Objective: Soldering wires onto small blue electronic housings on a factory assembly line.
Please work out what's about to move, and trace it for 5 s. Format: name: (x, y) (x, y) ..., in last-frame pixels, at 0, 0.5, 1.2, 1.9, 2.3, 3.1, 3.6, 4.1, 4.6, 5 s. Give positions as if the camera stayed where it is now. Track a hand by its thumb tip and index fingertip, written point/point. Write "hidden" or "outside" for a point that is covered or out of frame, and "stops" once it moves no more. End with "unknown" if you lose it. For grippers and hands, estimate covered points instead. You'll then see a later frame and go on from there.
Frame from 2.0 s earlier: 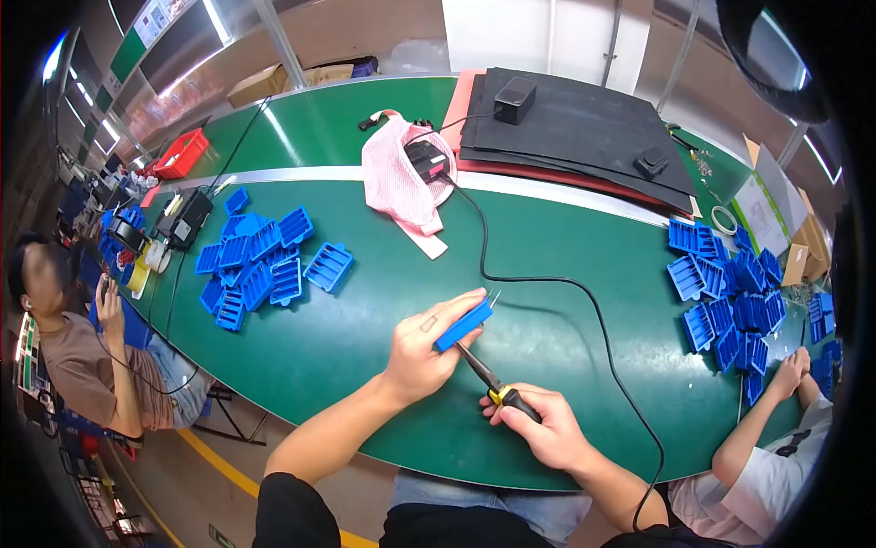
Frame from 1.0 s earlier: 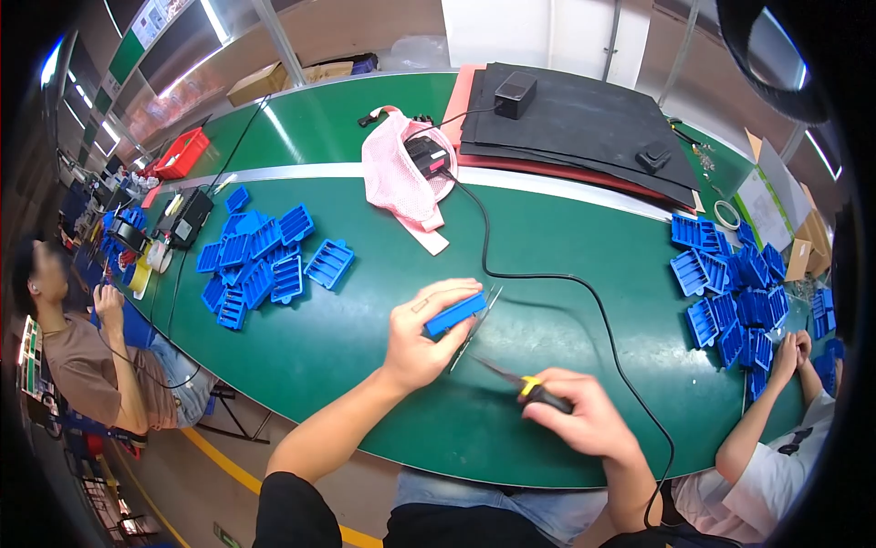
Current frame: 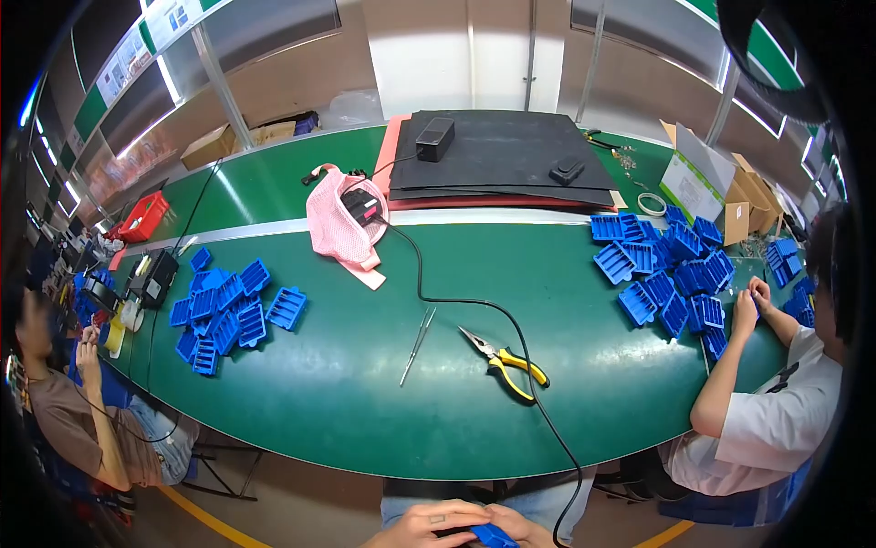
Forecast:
blue plastic housing: (493, 536) (491, 536) (477, 501) (479, 500) (479, 500) (485, 505) (486, 505) (490, 515) (451, 518) (213, 304)
left hand: (471, 536)/(482, 520) (468, 534)/(487, 520) (464, 506)/(460, 488) (474, 505)/(466, 478) (470, 500)/(473, 483) (472, 504)/(484, 502) (473, 502)/(485, 497) (477, 502)/(491, 507) (453, 523)/(466, 505) (212, 325)/(208, 320)
right hand: (482, 509)/(465, 522) (484, 509)/(455, 516) (476, 509)/(481, 481) (474, 513)/(477, 482) (479, 504)/(473, 487) (487, 502)/(476, 499) (489, 500)/(480, 501) (496, 503)/(482, 509) (497, 508)/(486, 507) (514, 418)/(526, 395)

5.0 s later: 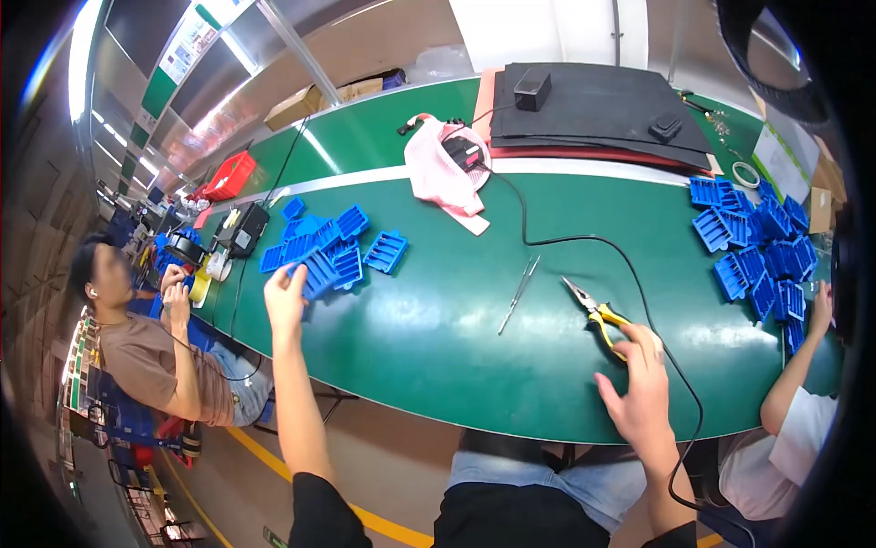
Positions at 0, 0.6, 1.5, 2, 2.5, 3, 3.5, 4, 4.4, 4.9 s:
yellow and black needle-nose pliers: (597, 312) (553, 288) (635, 256) (603, 290) (569, 323) (566, 325) (567, 324) (577, 343) (568, 347) (568, 345)
blue plastic housing: (731, 278) (731, 278) (749, 260) (514, 246) (496, 258) (509, 276) (508, 276) (466, 253) (517, 287) (527, 290)
left hand: (304, 269)/(301, 266) (504, 246)/(516, 216) (736, 291)/(752, 227) (529, 255)/(528, 228) (506, 269)/(511, 240) (518, 284)/(526, 256) (515, 285)/(523, 258) (469, 264)/(471, 234) (526, 295)/(531, 266) (526, 295)/(540, 268)
right hand: (603, 380)/(618, 356) (550, 313)/(561, 298) (629, 274)/(638, 268) (593, 313)/(588, 315) (564, 350)/(559, 359) (560, 348)/(549, 348) (560, 349)/(562, 362) (573, 375)/(561, 367) (562, 375)/(550, 373) (561, 371)/(560, 381)

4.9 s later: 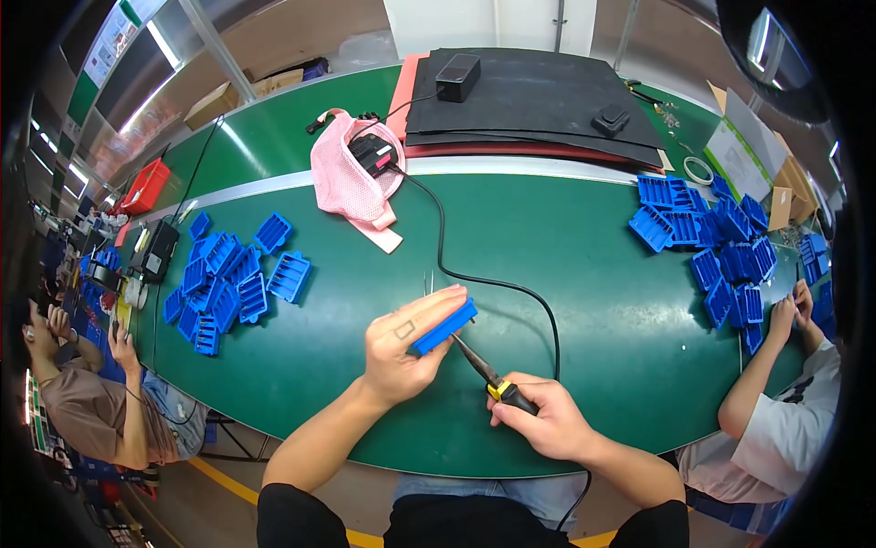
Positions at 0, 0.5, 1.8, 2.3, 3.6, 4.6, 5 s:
yellow and black needle-nose pliers: (500, 388) (497, 386) (494, 395) (510, 412) (501, 329) (481, 366) (476, 372)
blue plastic housing: (446, 327) (443, 319) (453, 324) (396, 302) (408, 291) (387, 312) (398, 315)
left hand: (447, 326)/(461, 298) (453, 323)/(459, 289) (452, 326)/(461, 295) (401, 302)/(397, 272) (401, 311)/(411, 278) (406, 307)/(390, 285) (408, 315)/(411, 292)
right hand: (494, 409)/(494, 416) (492, 408)/(496, 417) (492, 418)/(494, 420) (500, 440)/(496, 428) (492, 347)/(483, 352) (477, 387)/(472, 383) (470, 395)/(467, 386)

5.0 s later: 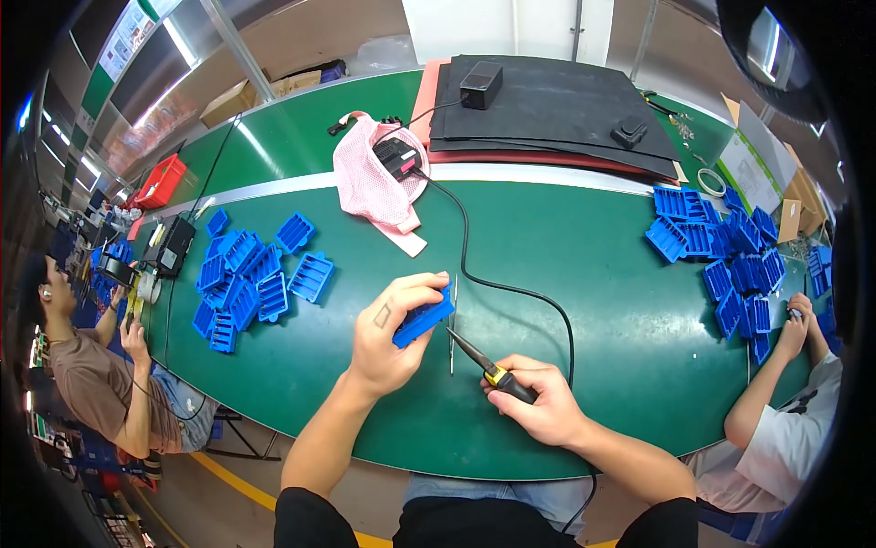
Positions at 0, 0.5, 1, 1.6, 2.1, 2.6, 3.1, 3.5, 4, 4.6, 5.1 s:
blue plastic housing: (424, 318) (426, 321) (429, 321) (433, 321) (435, 321) (433, 321) (433, 319) (431, 318) (441, 318) stops
left hand: (433, 318)/(439, 295) (439, 313)/(437, 302) (440, 316)/(441, 302) (444, 315)/(443, 301) (446, 314)/(443, 302) (445, 313)/(441, 299) (444, 314)/(443, 299) (442, 315)/(441, 296) (453, 316)/(453, 283) stops
right hand: (490, 398)/(487, 389) (491, 393)/(486, 388) (490, 395)/(481, 385) (490, 393)/(483, 387) (489, 396)/(485, 389) (490, 393)/(486, 392) (489, 393)/(490, 399) (492, 392)/(495, 399) (493, 401)/(489, 385) (494, 404)/(489, 396) (488, 408)/(496, 411)

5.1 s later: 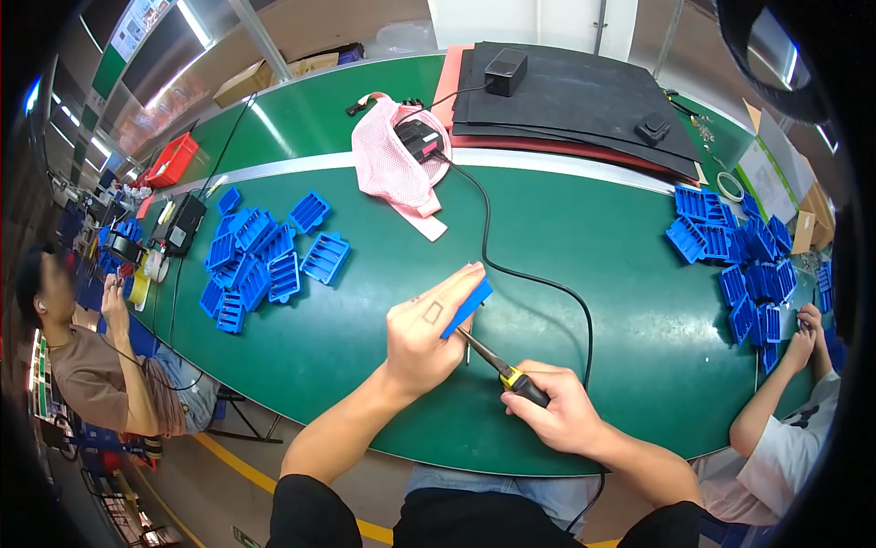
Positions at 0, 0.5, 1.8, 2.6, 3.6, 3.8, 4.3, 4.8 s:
yellow and black needle-nose pliers: (513, 379) (521, 380) (538, 346) stops
blue plastic housing: (467, 308) (436, 293) (505, 515) (478, 490) (486, 497) (497, 511) (517, 526) (508, 519)
left hand: (470, 301)/(479, 270) (455, 294)/(459, 265) (481, 547)/(481, 530) (470, 497)/(458, 462) (479, 504)/(483, 476) (494, 527)/(497, 480) outside/(530, 501) (509, 534)/(501, 494)
right hand: (503, 400)/(511, 404) (519, 400)/(523, 384) (516, 527)/(512, 509) (478, 504)/(484, 475) (492, 503)/(489, 485) (505, 508)/(493, 502) (526, 517)/(507, 527) (524, 516)/(498, 514)

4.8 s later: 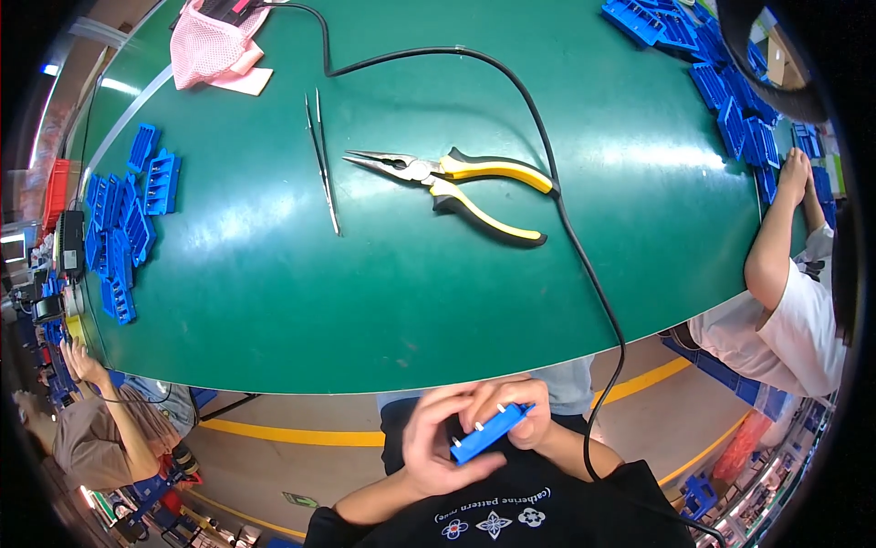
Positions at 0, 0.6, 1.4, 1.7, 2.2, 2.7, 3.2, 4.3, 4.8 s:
blue plastic housing: (490, 433) (443, 399) (441, 401) (437, 396) (443, 407) (452, 405) (453, 413) (466, 423) (466, 415)
left hand: (499, 448)/(469, 402) (421, 391)/(410, 376) (431, 408)/(419, 374) (430, 406)/(426, 372) (417, 425)/(447, 379) (431, 413)/(446, 382) (429, 421)/(450, 398) (440, 415)/(459, 391) (451, 424)/(449, 397)
right hand: (507, 430)/(476, 426) (437, 429)/(443, 374) (441, 425)/(439, 377) (432, 418)/(425, 377) (442, 410)/(432, 393) (451, 407)/(446, 386) (453, 416)/(444, 397) (468, 417)/(458, 405) (481, 411)/(464, 400)

